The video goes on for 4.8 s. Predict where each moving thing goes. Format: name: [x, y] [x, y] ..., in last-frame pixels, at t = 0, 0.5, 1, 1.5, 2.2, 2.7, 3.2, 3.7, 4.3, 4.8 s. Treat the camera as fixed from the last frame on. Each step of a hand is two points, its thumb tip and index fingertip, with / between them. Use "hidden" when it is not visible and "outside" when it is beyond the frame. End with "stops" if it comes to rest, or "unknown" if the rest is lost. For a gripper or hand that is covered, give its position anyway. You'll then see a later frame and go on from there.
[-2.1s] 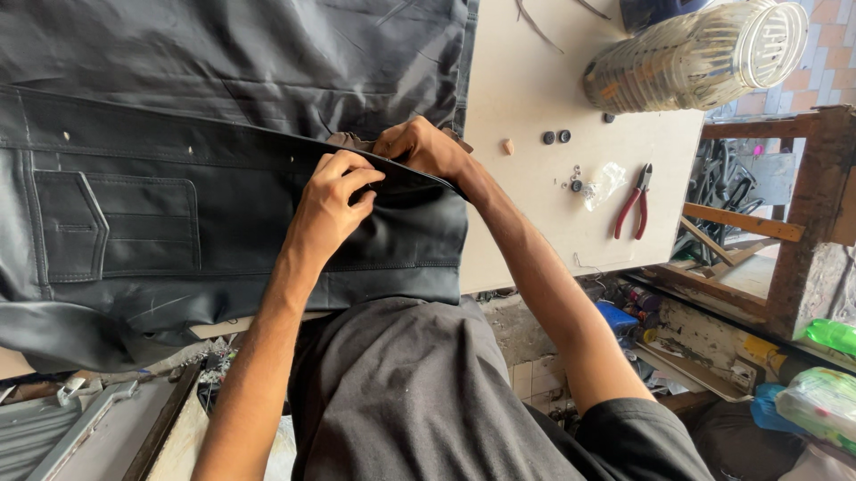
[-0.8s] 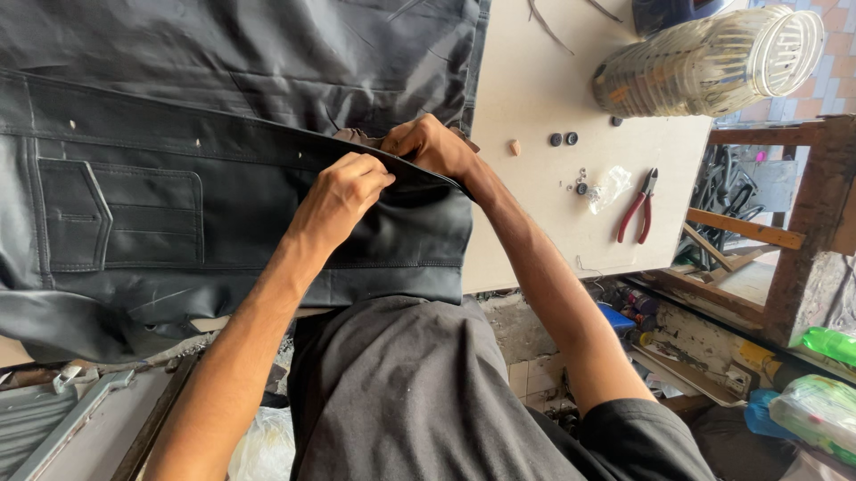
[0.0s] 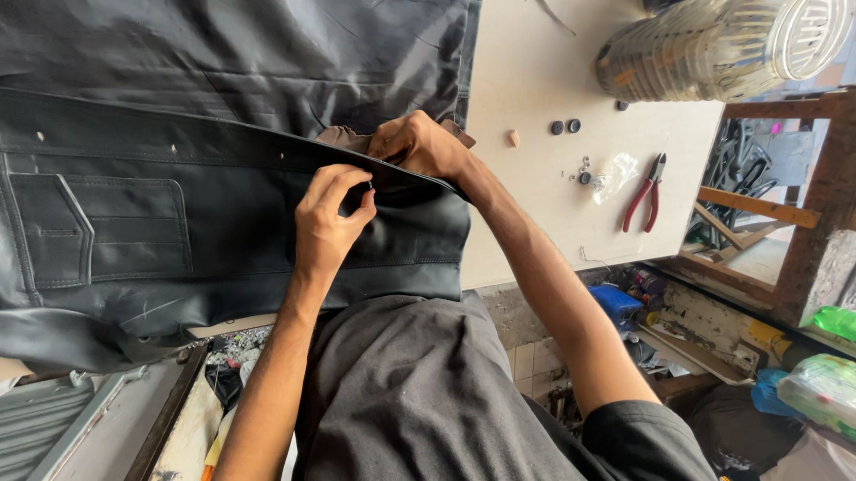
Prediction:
left hand: [371, 192]/[364, 173] [370, 192]/[364, 172] [376, 183]/[368, 164] [380, 184]/[370, 163] [374, 187]/[370, 165] [376, 188]/[372, 162] [376, 185]/[372, 159] [380, 178]/[375, 152] [378, 190]/[375, 167] [378, 180]/[376, 158]
right hand: [382, 174]/[373, 163] [384, 178]/[374, 168] [388, 176]/[381, 165] [389, 175]/[385, 166] [386, 176]/[383, 166] [388, 175]/[385, 166] [391, 173]/[391, 163] [409, 165]/[391, 138] [400, 176]/[394, 146] [394, 172]/[387, 137]

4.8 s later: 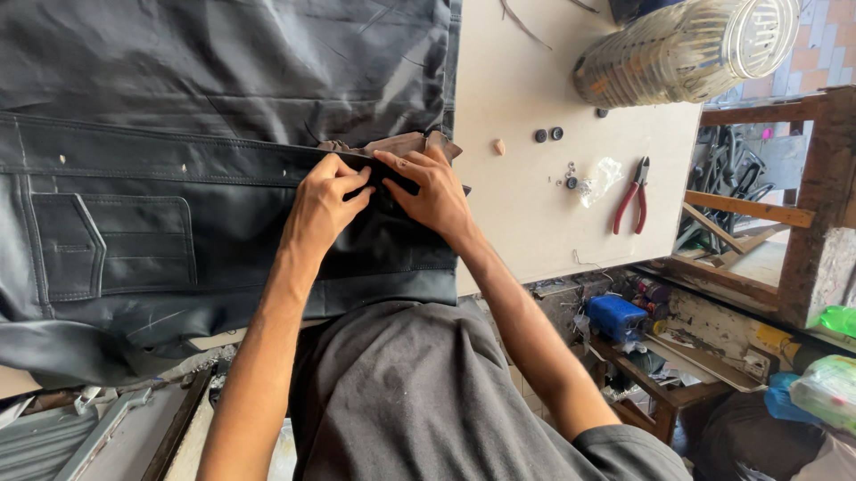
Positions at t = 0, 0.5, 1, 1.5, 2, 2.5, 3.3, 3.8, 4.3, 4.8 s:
black leather jacket: [225, 188] [224, 186] [228, 186] [225, 188] [226, 181] [225, 182] [241, 174] [225, 185] stops
red-handled pliers: [634, 194] [634, 194] [634, 194] [634, 194] [634, 194] [634, 194] [643, 191] [602, 182] [415, 195] [402, 184]
left hand: [371, 191]/[369, 169] [368, 188]/[366, 165] [356, 237]/[359, 225] [363, 190]/[363, 178] [369, 174]/[362, 178] [369, 189]/[364, 166] [362, 186]/[362, 164] stops
right hand: [387, 183]/[379, 149] [368, 177]/[373, 161] [366, 245]/[365, 240] [367, 182]/[371, 170] [371, 171]/[375, 159] [579, 151]/[601, 136] [638, 194]/[634, 205] [579, 202]/[588, 177] [423, 220]/[407, 203] [413, 202]/[410, 184]

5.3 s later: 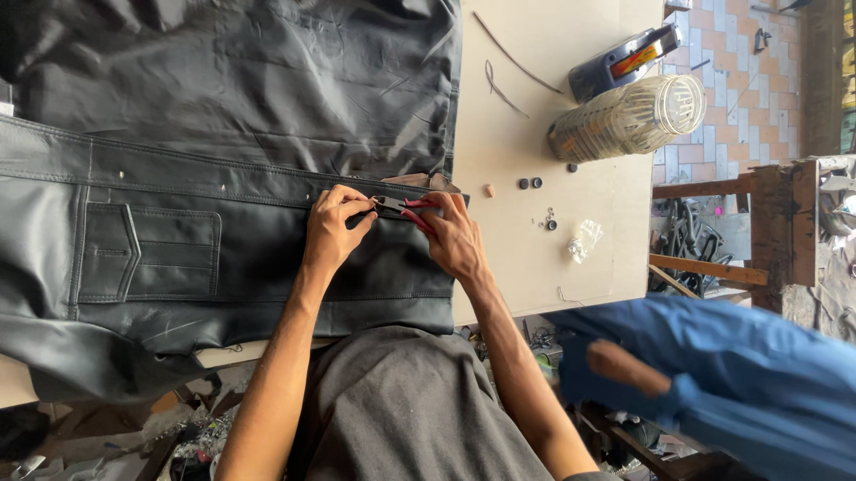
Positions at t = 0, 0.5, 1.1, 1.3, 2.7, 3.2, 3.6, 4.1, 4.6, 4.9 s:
red-handled pliers: [408, 211] [409, 210] [412, 210] [416, 210] hidden [665, 231] [516, 255] stops
sewing needle with black thread: hidden hidden hidden hidden hidden hidden hidden [383, 193] [392, 208] [394, 208]
left hand: [375, 215]/[373, 202] [384, 213]/[371, 207] [385, 213]/[375, 203] [388, 214]/[379, 205] [400, 219]/[395, 204] [409, 214]/[411, 204] [398, 212]/[394, 210] [383, 190]/[382, 189] [390, 215]/[386, 216] [391, 217]/[386, 220]
right hand: [422, 227]/[420, 219] [435, 232]/[420, 217] [439, 229]/[426, 224] [443, 231]/[428, 224] unknown

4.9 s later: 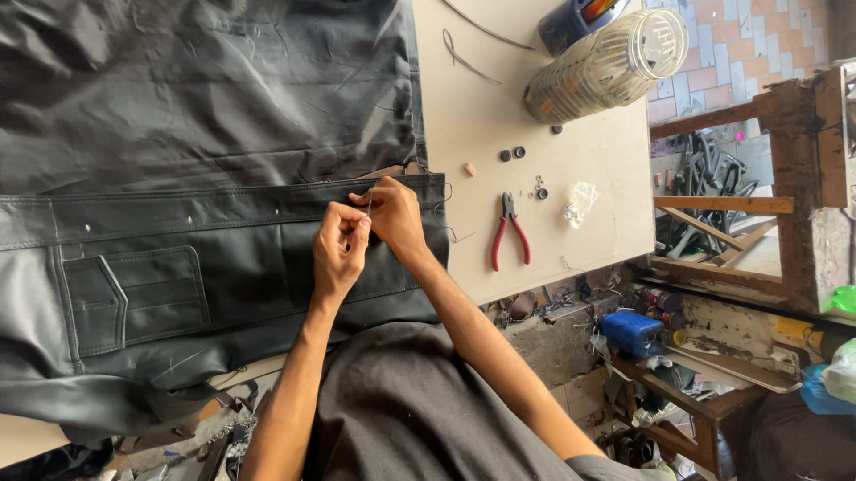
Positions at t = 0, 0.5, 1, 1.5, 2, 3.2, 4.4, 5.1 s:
sewing needle with black thread: [369, 208] [346, 200] hidden hidden hidden [356, 218] hidden hidden
left hand: [368, 218]/[363, 222] [340, 212]/[337, 213] [357, 248]/[349, 246] [342, 227]/[344, 217] [353, 194]/[340, 177] [346, 198]/[340, 195] [348, 244]/[348, 230] [345, 245]/[347, 235]
right hand: [352, 205]/[362, 198] [356, 213]/[355, 185] [647, 133]/[643, 131] [596, 207]/[589, 210] [449, 234]/[434, 219] [361, 226]/[361, 215] [375, 251]/[378, 239] [378, 240]/[374, 230]

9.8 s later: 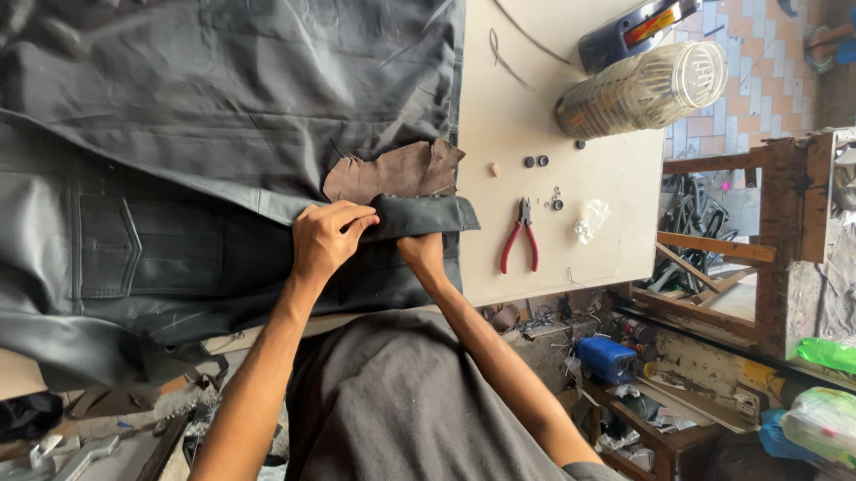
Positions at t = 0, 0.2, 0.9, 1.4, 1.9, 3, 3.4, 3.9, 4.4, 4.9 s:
black leather jacket: [247, 215] [248, 215] [255, 216] [251, 213] [254, 216] [251, 214] [251, 212] [250, 191] stops
sewing needle with black thread: hidden hidden hidden hidden hidden hidden [384, 228] [388, 201] stops
left hand: [377, 216]/[370, 213] [377, 220]/[368, 215] [379, 223]/[374, 220] [378, 227]/[369, 220] [378, 225]/[371, 219] [377, 229]/[367, 218] [388, 248]/[372, 218] [376, 201]/[373, 191] [375, 180]/[368, 170] [376, 180]/[368, 171]
right hand: [400, 225]/[397, 211] [404, 229]/[402, 218] [403, 234]/[401, 226] [414, 240]/[410, 229] [414, 228]/[406, 222] [409, 236]/[409, 221] [411, 244]/[410, 242] [468, 236]/[467, 221] [497, 250]/[535, 231] [443, 235]/[449, 220]

